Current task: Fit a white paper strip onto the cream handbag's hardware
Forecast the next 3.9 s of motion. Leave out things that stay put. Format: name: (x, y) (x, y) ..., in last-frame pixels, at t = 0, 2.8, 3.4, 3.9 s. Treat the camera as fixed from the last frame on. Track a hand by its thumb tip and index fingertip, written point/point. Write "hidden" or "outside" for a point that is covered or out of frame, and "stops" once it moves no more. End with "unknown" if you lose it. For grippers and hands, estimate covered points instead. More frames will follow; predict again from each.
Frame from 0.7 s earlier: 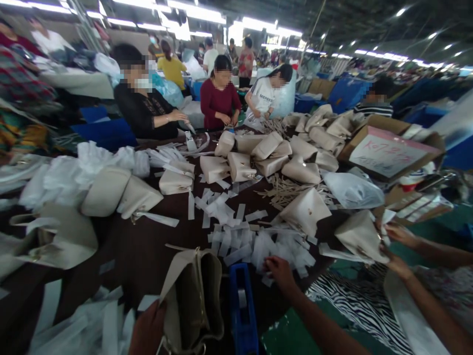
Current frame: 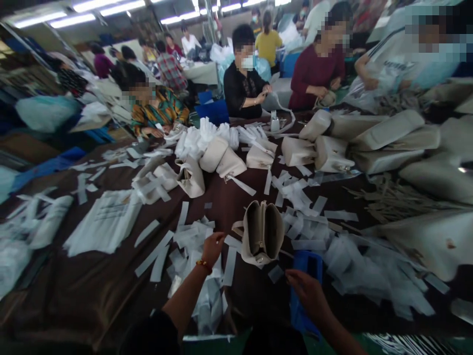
cream leather pull tab: hidden (353, 183) (257, 293) (241, 291)
left hand: (225, 237)/(227, 235) (235, 245)/(237, 237) (253, 310)/(261, 316) (240, 294)/(245, 296)
right hand: (288, 276)/(285, 273) (358, 215)/(358, 216) (260, 291)/(263, 303) (257, 260)/(254, 260)

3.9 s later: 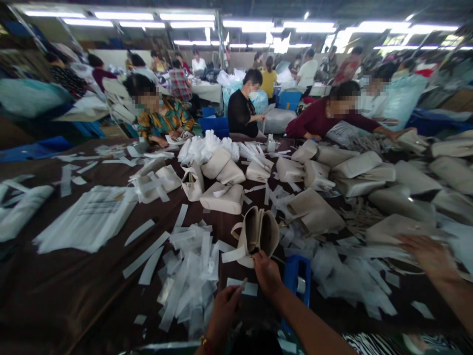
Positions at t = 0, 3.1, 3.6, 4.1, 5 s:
cream leather pull tab: (242, 286) hidden hidden (260, 254) (262, 298)
left hand: (243, 286)/(244, 292) (246, 271)/(248, 282) unknown
right hand: (256, 260)/(252, 261) (260, 260)/(255, 261) (263, 254)/(258, 253) (260, 258)/(258, 261) (269, 279)/(268, 270)

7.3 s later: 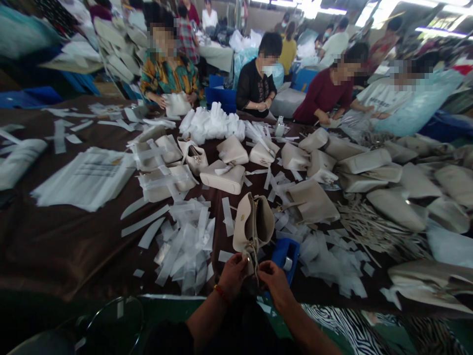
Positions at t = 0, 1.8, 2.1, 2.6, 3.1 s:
cream leather pull tab: (252, 266) (252, 261) (254, 258) stops
left hand: (251, 258)/(247, 258) (250, 258)/(252, 262) (253, 257)/(252, 263) (258, 268)/(253, 260) (252, 265)/(252, 272)
right hand: (258, 272)/(259, 268) (252, 271)/(253, 265) (253, 272)/(256, 270) (257, 268)/(255, 279) (260, 268)/(259, 285)

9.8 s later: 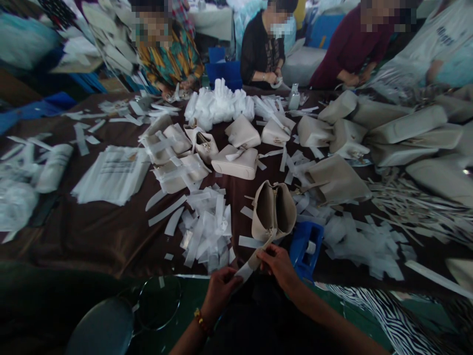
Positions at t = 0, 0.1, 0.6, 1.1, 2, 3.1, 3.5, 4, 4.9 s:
cream leather pull tab: (256, 259) (255, 260) (256, 264) (255, 268) (253, 270) (262, 254) (260, 258) hidden hidden
white paper strip: (239, 278) (240, 279) (237, 294) (241, 291) (241, 292) (255, 274) (249, 287) (256, 277) (257, 271)
left hand: (243, 277)/(241, 278) (244, 279)/(243, 280) (248, 288)/(245, 295) (255, 279)/(255, 284) (257, 278)/(255, 275) (269, 258)/(268, 259) (262, 264)/(259, 268) (269, 251)/(266, 251) (264, 249)/(267, 263)
right hand: (257, 251)/(258, 255) (256, 251)/(258, 256) (256, 257)/(257, 259) (256, 261)/(256, 265) (254, 263)/(255, 263) (267, 241)/(267, 243) (264, 244)/(264, 244) (265, 242)/(264, 242) (267, 236)/(265, 241)

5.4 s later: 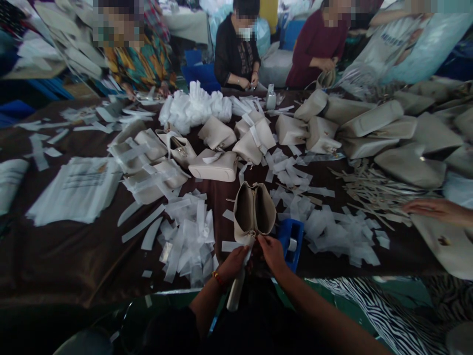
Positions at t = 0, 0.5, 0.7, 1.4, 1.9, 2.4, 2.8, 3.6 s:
white paper strip: (239, 277) (247, 274) (255, 275) (246, 270) (237, 275) (242, 272) (240, 273) (241, 264)
left hand: (250, 245)/(252, 256) (252, 237)/(256, 247) (251, 234)/(257, 245) (245, 229)/(249, 237) (245, 232)/(247, 236) (249, 233)/(251, 244) (246, 236)/(246, 245) (250, 240)/(248, 249)
right hand: (257, 235)/(254, 242) (256, 238)/(254, 233) (254, 237)/(250, 233) (248, 233)/(248, 236) (247, 230)/(247, 232) (247, 236)/(246, 238) stops

